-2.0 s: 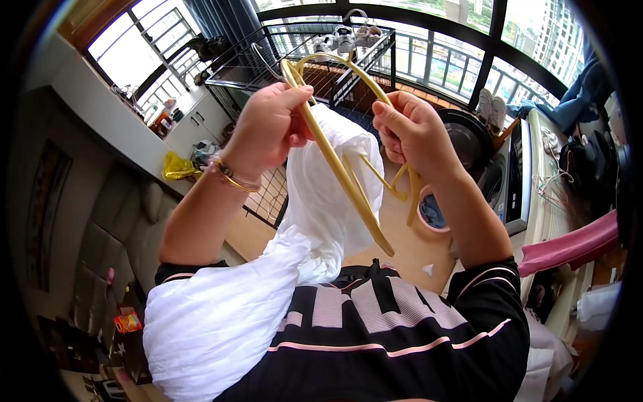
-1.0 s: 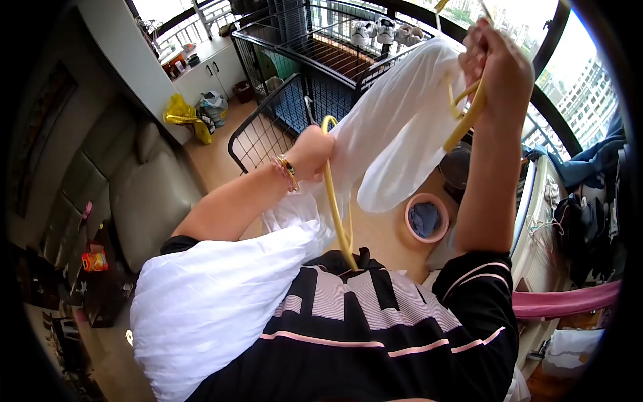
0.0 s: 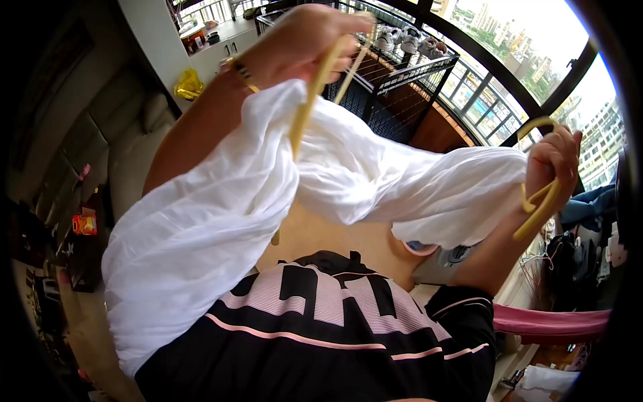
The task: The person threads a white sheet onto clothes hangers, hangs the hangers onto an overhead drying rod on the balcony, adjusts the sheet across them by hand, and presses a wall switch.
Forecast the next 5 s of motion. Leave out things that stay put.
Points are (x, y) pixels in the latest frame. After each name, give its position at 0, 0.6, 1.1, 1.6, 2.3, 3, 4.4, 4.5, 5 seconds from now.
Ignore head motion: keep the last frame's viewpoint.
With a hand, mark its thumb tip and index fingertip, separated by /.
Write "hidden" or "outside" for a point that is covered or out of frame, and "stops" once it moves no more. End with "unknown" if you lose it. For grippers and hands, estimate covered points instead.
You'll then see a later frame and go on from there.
white sheet: (316, 171) (306, 222) (310, 200) (339, 176) (341, 85) (277, 158) (150, 253) (139, 252) (98, 251)
yellow clothes hanger: (321, 80) (461, 119) (489, 128) (539, 79) (451, 196) (398, 164) (87, 270) (80, 287) (69, 317)
yellow clothes hanger: (543, 176) (494, 142) (515, 128) (573, 91) (485, 164) (439, 100) (225, 125) (236, 95) (261, 36)
left hand: (366, 21)/(373, 40) (492, 110)/(465, 95) (390, 51)/(418, 48) (267, 189)/(271, 171) (455, 17)/outside (350, 137)/(357, 92) (70, 250)/(69, 242) (65, 276)/(62, 266) (55, 308)/(56, 304)
right hand: (576, 130)/(572, 146) (516, 88)/(500, 65) (538, 88)/(522, 78) unknown

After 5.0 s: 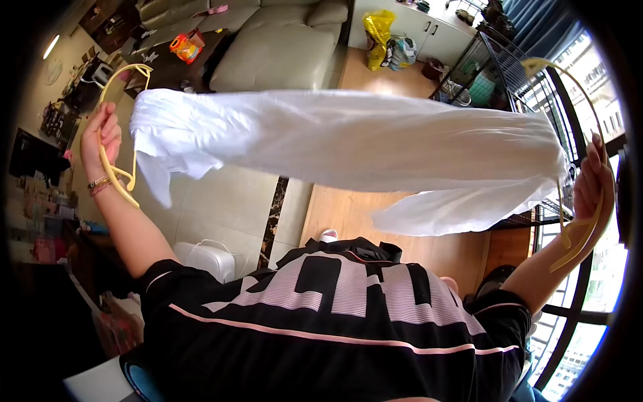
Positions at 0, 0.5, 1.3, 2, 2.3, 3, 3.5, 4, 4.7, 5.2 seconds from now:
white sheet: (347, 141) (337, 199) (353, 193) (369, 191) (392, 191) (378, 219) (415, 205) (419, 178) (411, 179) (390, 159)
yellow clothes hanger: (113, 131) (240, 158) (316, 187) (282, 184) (293, 163) (311, 191) (301, 203) (361, 181) (310, 195) (313, 177)
yellow clothes hanger: (583, 166) (397, 120) (356, 158) (327, 154) (357, 125) (367, 166) (353, 181) (397, 159) (330, 173) (323, 163)
left hand: (101, 108)/(107, 105) (279, 66)/(290, 61) (332, 178)/(323, 158) (302, 175)/(291, 168) (307, 158)/(301, 151) (327, 207)/(315, 193) (305, 232)/(307, 214) (375, 178)/(378, 160) (337, 142)/(326, 135) (339, 136)/(333, 133)
right hand: (597, 160)/(592, 135) (380, 61)/(383, 36) (348, 184)/(351, 165) (371, 122)/(375, 124) (351, 302)/(347, 297) (408, 177)/(408, 179) (474, 105)/(463, 103) (419, 168)/(440, 137) (417, 17)/(408, 5) (423, 38)/(423, 34)

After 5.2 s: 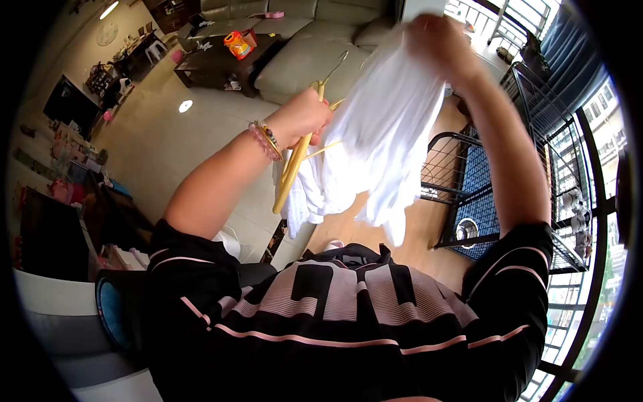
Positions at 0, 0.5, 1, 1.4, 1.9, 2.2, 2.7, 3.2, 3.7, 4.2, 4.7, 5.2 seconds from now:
white sheet: (372, 141) (369, 105) (342, 147) (334, 120) (359, 122) (355, 141) (371, 120) (357, 154) (386, 169) (371, 166) (376, 155) (346, 166)
yellow clothes hanger: (304, 146) (307, 134) (274, 71) (217, 42) (211, 81) (222, 93) (292, 91) (266, 106) (275, 133) (308, 106) (269, 127) (261, 133)
yellow clothes hanger: (314, 136) (320, 124) (326, 66) (288, 31) (263, 65) (281, 75) (349, 88) (331, 103) (338, 132) (362, 112) (323, 120) (316, 126)
left hand: (331, 116)/(327, 113) (328, 94)/(326, 99) (292, 60)/(294, 57) (187, 36)/(229, 11) (227, 62)/(238, 50) (246, 72)/(244, 64) (312, 100)/(305, 86) (270, 148)/(265, 124) (273, 174)/(280, 145) (300, 141)/(311, 120) (277, 149)/(276, 134) (262, 157)/(262, 142)
right hand: (405, 39)/(409, 37) outside (320, 266)/(279, 248) (381, 115)/(390, 116) outside (439, 47)/(430, 42) (332, 186)/(323, 168) (400, 139)/(406, 134) (462, 87)/(465, 92) (402, 136)/(409, 123) (424, 77)/(420, 86) (426, 114)/(427, 106)

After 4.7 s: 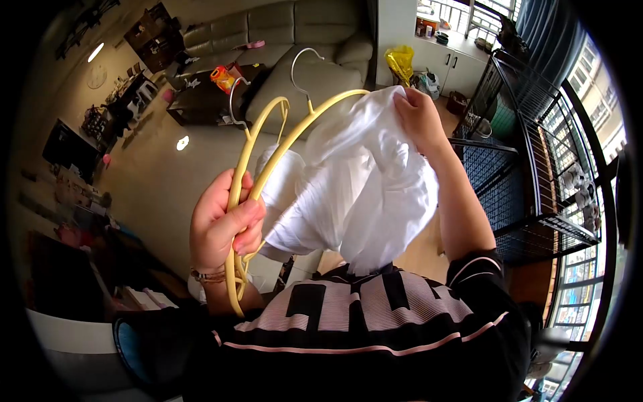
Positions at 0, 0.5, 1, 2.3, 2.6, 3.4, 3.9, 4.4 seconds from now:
white sheet: (352, 186) (329, 198) (321, 213) (322, 187) (311, 177) (342, 216) (335, 217) (331, 200)
yellow clothes hanger: (243, 181) (237, 189) (244, 188) (253, 156) (236, 144) (270, 200) (240, 189) (225, 174)
yellow clothes hanger: (291, 166) (284, 173) (284, 175) (295, 141) (290, 117) (312, 190) (294, 171) (282, 155)
left hand: (253, 200)/(251, 185) (240, 210)/(239, 195) (249, 205)/(251, 191) (260, 166)/(260, 154) (237, 159)/(249, 145) (275, 221)/(284, 202) (235, 213)/(253, 187) (221, 180)/(243, 151)
right hand: (394, 95)/(392, 105) (406, 128)/(406, 120) (369, 111)/(364, 111) (336, 135)/(338, 133) (305, 209)/(299, 201) (358, 139)/(348, 137) (410, 123)/(417, 117) (421, 88)/(422, 86)

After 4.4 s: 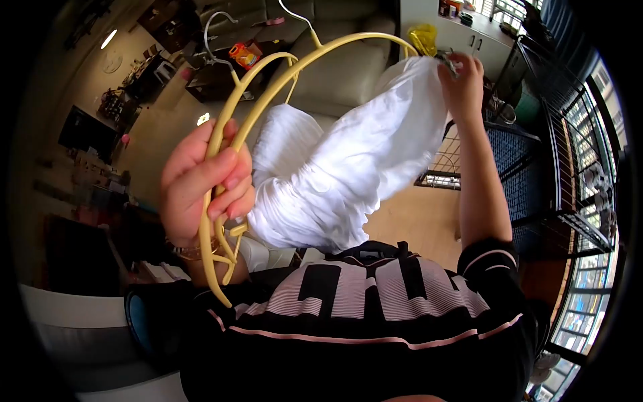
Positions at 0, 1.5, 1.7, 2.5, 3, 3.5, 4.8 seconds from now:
white sheet: (342, 171) (340, 169) (319, 148) (306, 71) (297, 72) hidden (258, 179)
yellow clothes hanger: (226, 141) (279, 125) (235, 121) (270, 176) (327, 177) hidden (160, 147)
yellow clothes hanger: (286, 121) (309, 94) (387, 86) hidden outside hidden (319, 52)
left hand: (221, 146)/(246, 117) (295, 89)/(304, 84) (238, 84)/(244, 79) (269, 160)/(274, 162) (319, 157)/(322, 162) unknown
right hand: (441, 61)/(442, 59) (296, 69)/(295, 74) (382, 37)/(364, 37) unknown

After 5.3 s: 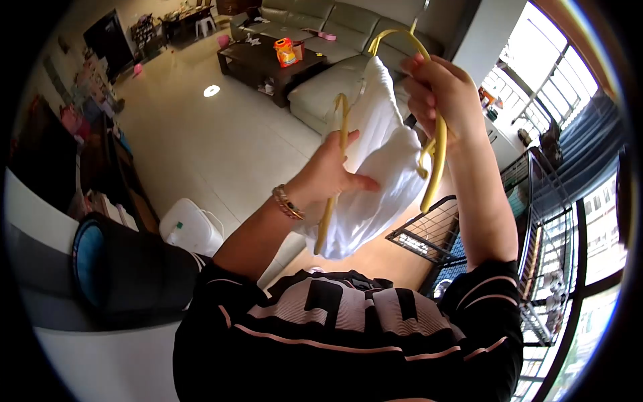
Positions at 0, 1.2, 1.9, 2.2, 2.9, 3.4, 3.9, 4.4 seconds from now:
white sheet: (372, 171) (362, 176) (373, 165) (359, 153) (352, 157) (356, 146) (341, 169) (370, 160)
yellow clothes hanger: (335, 171) (333, 113) (308, 86) (316, 79) (317, 106) (272, 91) (233, 117) (346, 119)
yellow clothes hanger: (427, 116) (400, 162) (424, 187) (393, 173) (384, 165) (430, 157) (434, 130) (421, 113)
left hand: (370, 183)/(350, 130) (340, 129)/(340, 103) (343, 68)/(349, 50) (346, 63)/(355, 43) (336, 90)/(338, 67) (280, 84)/(289, 65) (240, 82)/(250, 77) (366, 117)/(349, 102)
right hand: (418, 68)/(414, 71) (406, 167)/(406, 162) (445, 152)/(426, 137) (429, 101)/(420, 105) (387, 121)/(385, 120) (434, 103)/(429, 104) (424, 82)/(420, 78) (412, 63)/(406, 58)

